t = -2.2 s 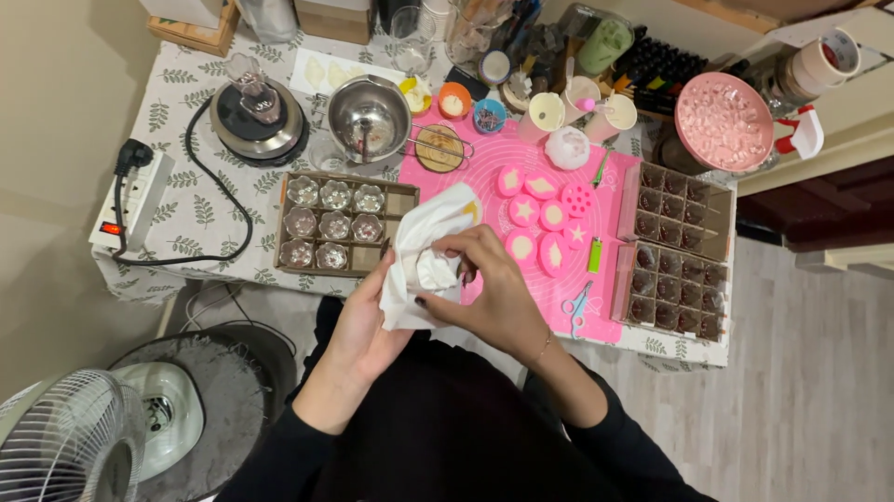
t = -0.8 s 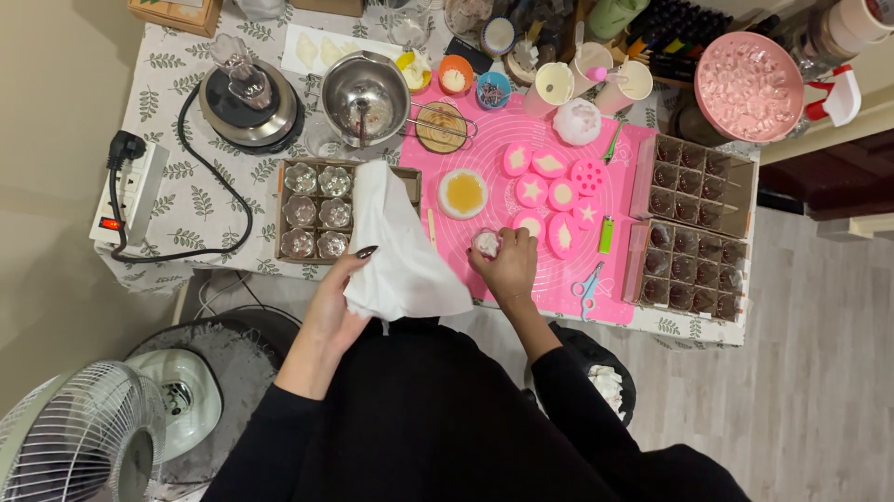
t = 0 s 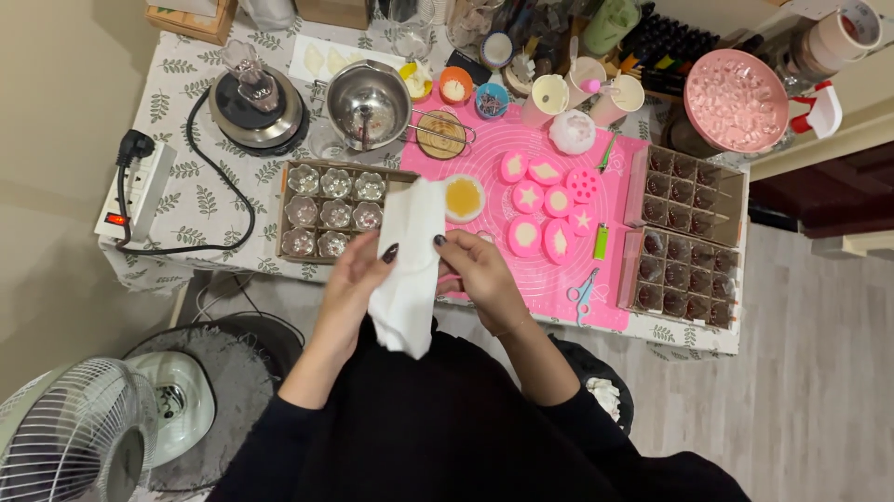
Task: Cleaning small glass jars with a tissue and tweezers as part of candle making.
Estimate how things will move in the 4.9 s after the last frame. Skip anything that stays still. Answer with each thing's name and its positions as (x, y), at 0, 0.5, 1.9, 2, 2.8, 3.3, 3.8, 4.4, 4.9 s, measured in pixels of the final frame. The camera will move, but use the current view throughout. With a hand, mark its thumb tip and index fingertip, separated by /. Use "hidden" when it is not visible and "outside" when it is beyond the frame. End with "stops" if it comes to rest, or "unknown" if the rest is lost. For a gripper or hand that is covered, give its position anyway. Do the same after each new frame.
small glass jar: (489, 245) (489, 245) (489, 238) (488, 236) (454, 251) (455, 262) (433, 275) (439, 283) (454, 298)
white tissue with yellow stain: (411, 265) (410, 290) (414, 275) (420, 269) (432, 258) (441, 261) (435, 243) (442, 266) (453, 272)
small crumpled tissue wad: (489, 243) (489, 243) (489, 236) (490, 233) (458, 248) (459, 262) (441, 274) (446, 278) (458, 291)
left hand: (386, 261)/(387, 240) (398, 282)/(407, 272) (397, 271)/(409, 261) (402, 266)/(414, 255) (418, 252)/(444, 243) (432, 261)/(445, 234) (418, 248)/(437, 234) (423, 261)/(454, 268) (442, 273)/(469, 277)
right hand: (441, 242)/(428, 248) (447, 273)/(439, 270) (475, 244)/(501, 235) (479, 240)/(501, 238) (461, 277)/(454, 227) (472, 263)/(456, 253) (455, 281)/(443, 277) (473, 283)/(452, 272) (470, 286)/(452, 297)

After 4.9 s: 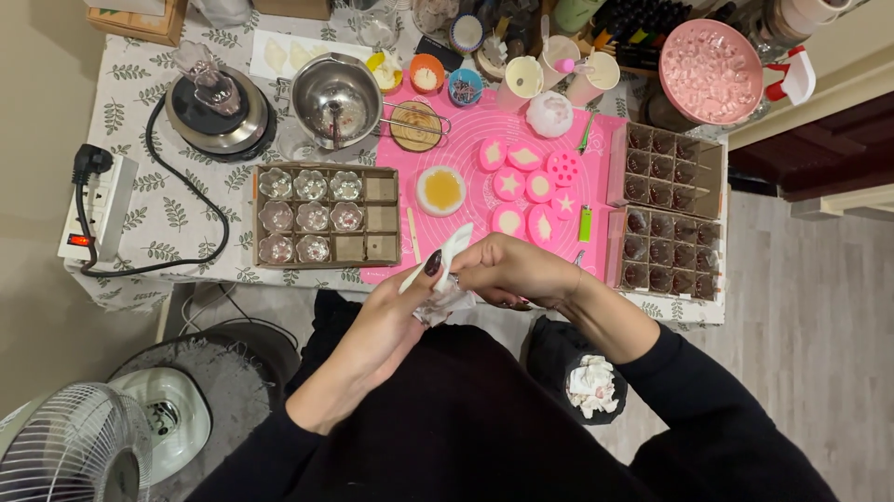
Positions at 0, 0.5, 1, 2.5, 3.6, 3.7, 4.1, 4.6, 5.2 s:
small glass jar: (444, 294) (455, 290) (455, 288) (417, 260) (432, 245) (431, 247) (426, 257) (433, 241) (525, 282)
white tissue with yellow stain: (441, 268) (452, 268) (450, 269) (430, 245) (412, 235) (417, 235) (425, 232) (429, 232) (523, 282)
small crumpled tissue wad: (448, 287) (462, 283) (462, 279) hidden hidden hidden hidden (463, 240) (605, 321)
left hand: (431, 270)/(458, 272) (436, 272)/(464, 268) (427, 274)/(455, 273) (402, 244)/(427, 255) (406, 245)/(431, 235) (410, 245)/(432, 227) (410, 232)/(437, 234) (410, 232)/(434, 241) (500, 276)/(521, 278)
right hand: (459, 280)/(442, 293) (472, 276)/(456, 289) (477, 267)/(450, 275) (429, 280)/(425, 250) (420, 261)/(420, 252) (422, 260)/(420, 252) (432, 261)/(422, 247) (483, 259)/(467, 244) (607, 342)/(595, 323)

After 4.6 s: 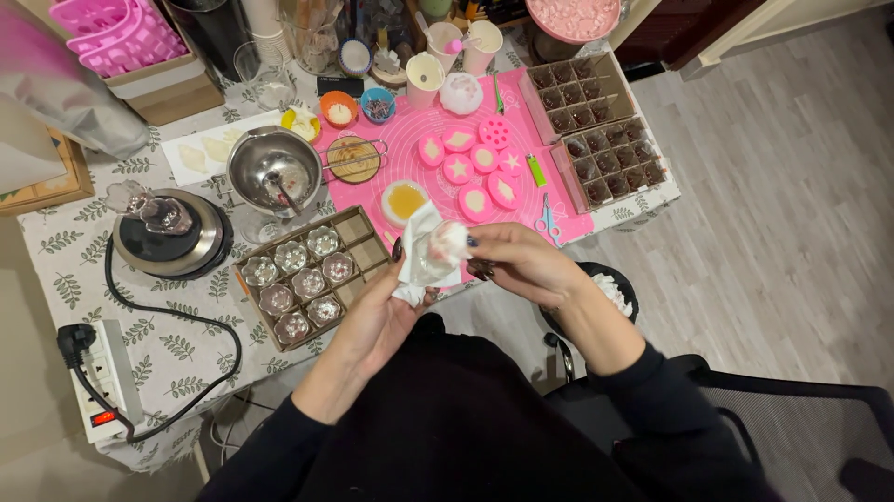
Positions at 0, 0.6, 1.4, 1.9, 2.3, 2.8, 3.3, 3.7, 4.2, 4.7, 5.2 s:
small glass jar: (425, 257) (520, 245) (606, 216) (497, 220) (220, 239) outside outside (28, 263) (34, 256) stops
white tissue with yellow stain: (418, 251) (519, 246) (605, 214) (495, 223) (220, 247) outside outside (34, 269) (37, 262) stops
small crumpled tissue wad: (450, 241) (596, 237) hidden hidden hidden hidden hidden hidden hidden hidden hidden
clean white tissue sheet: hidden hidden hidden hidden (58, 54) (58, 54) (58, 54) (58, 54) (50, 62) (52, 57) (6, 5)
left hand: (402, 261)/(426, 256) (498, 252)/(515, 243) (598, 211)/(604, 208) (475, 232)/(488, 216) (198, 272)/(216, 242) outside outside (18, 295)/(31, 265) (37, 289)/(31, 262) (53, 288)/(44, 262) (51, 288)/(35, 262)
right hand: (477, 247)/(455, 242) (607, 252)/(589, 242) (552, 291)/(546, 291) (599, 218)/(588, 209) (345, 191)/(330, 175) (47, 93)/outside (33, 65)/(14, 63) (58, 85)/(55, 76) (50, 94)/(38, 62) (55, 95)/(53, 85) outside

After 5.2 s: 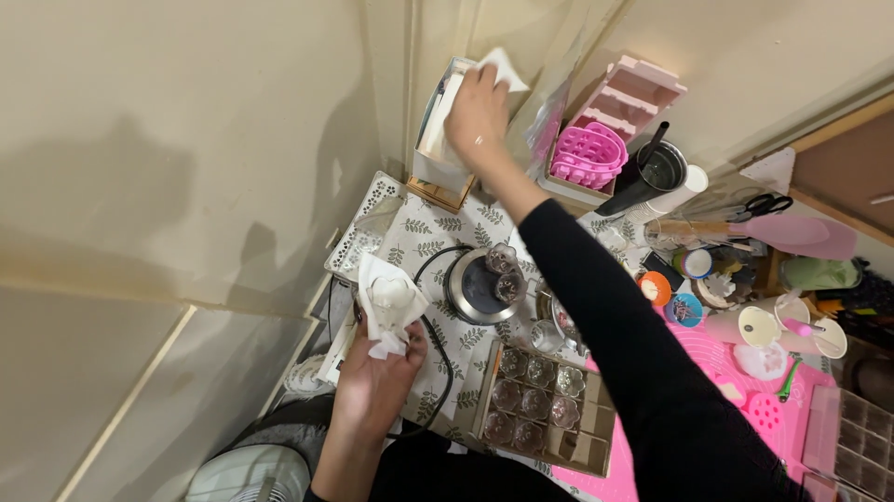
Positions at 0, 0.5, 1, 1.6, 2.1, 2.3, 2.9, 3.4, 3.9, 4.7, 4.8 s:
small glass jar: (391, 294) (410, 294) hidden hidden hidden hidden hidden hidden outside outside outside
white tissue with yellow stain: (388, 303) (407, 300) (540, 432) outside hidden hidden hidden hidden outside outside outside
clean white tissue sheet: (489, 77) (457, 129) (478, 327) (635, 441) (645, 489) (655, 493) (593, 483) (587, 470) (794, 433) (763, 474) outside
left hand: (379, 331)/(384, 296) (380, 313)/(409, 295) (543, 413)/(558, 387) outside outside outside outside outside outside outside outside
right hand: (469, 107)/(474, 77) (547, 177)/(544, 173) (578, 429)/(576, 418) outside outside outside outside outside outside outside outside

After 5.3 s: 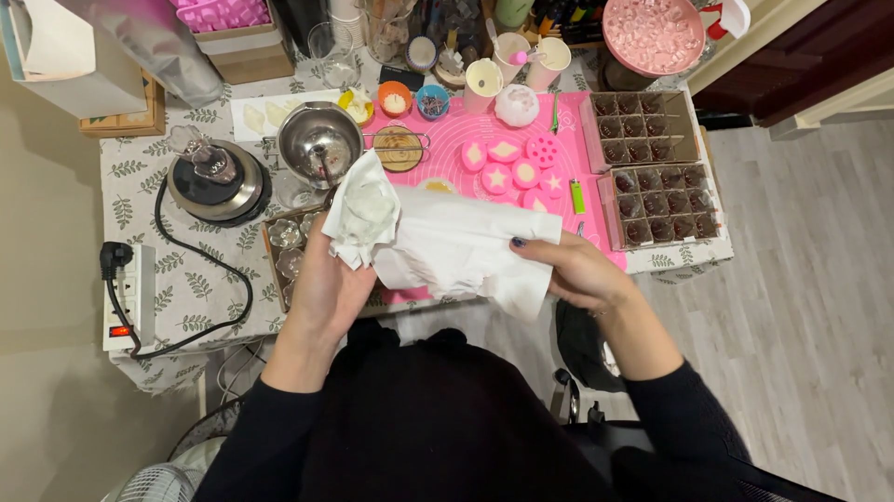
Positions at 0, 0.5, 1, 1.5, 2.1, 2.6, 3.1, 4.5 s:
small glass jar: (367, 209) (343, 215) (397, 219) (380, 204) (463, 237) (460, 236) (439, 221) hidden
white tissue with yellow stain: (360, 212) (339, 217) (390, 225) (377, 204) (456, 238) (453, 236) (433, 220) (425, 279)
clean white tissue sheet: (468, 248) (498, 236) (505, 218) (556, 236) (525, 254) (505, 274) (476, 263) (455, 253)
left hand: (334, 207)/(374, 188) (313, 222)/(355, 202) (359, 234)/(389, 216) (350, 209)/(390, 190) (421, 238)/(451, 233) (422, 236)/(457, 227) (400, 224)/(435, 210) (413, 256)/(441, 250)
right hand: (523, 242)/(503, 234) (551, 239)/(531, 234) (551, 205)/(538, 201) (610, 210)/(567, 226) (536, 216)/(537, 216) (525, 220)/(524, 224) (514, 236)/(507, 179) (501, 270)/(482, 263)

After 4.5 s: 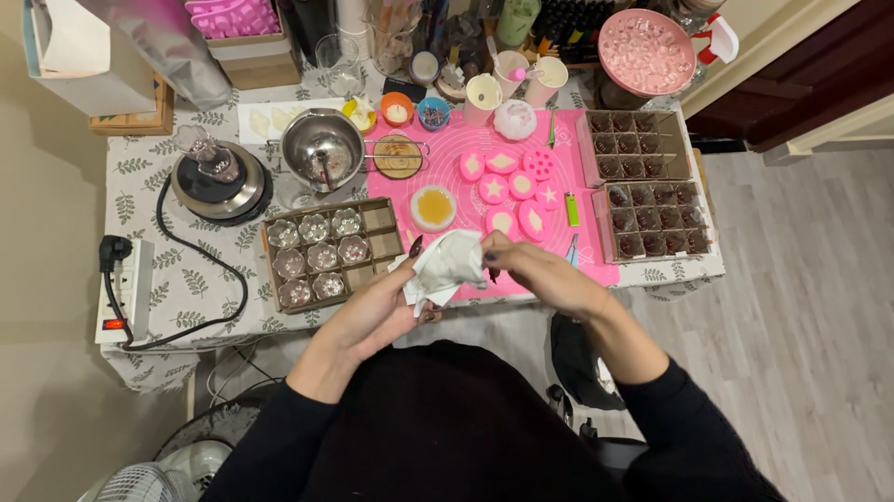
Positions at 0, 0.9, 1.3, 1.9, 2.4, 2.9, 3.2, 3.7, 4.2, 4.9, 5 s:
white tissue with yellow stain: (423, 286) (430, 282) (434, 282) (429, 282) (438, 280) (439, 274) (422, 278) (420, 290) (407, 290) (395, 296) (389, 297)
clean white tissue sheet: (454, 261) (453, 248) (461, 244) (449, 244) (456, 234) (458, 231) (448, 249) (443, 253) (437, 262) (415, 265) (411, 263)
left hand: (412, 262)/(439, 257) (423, 241)/(449, 249) (426, 254)/(451, 250) (418, 246)/(450, 249) (427, 244)/(458, 244) (427, 252)/(452, 249) (415, 250)/(439, 251) (411, 265)/(433, 259) (407, 259)/(437, 269) (383, 270)/(406, 278) (377, 274)/(397, 266)
right hand: (498, 277)/(480, 271) (459, 288)/(450, 268) (457, 278)/(453, 264) (464, 270)/(449, 257) (467, 268)/(461, 255) (461, 261)/(453, 247) (458, 283)/(448, 263) (441, 279)/(433, 263) (439, 295)/(428, 268) (425, 296)/(413, 280) (418, 290)/(405, 281)

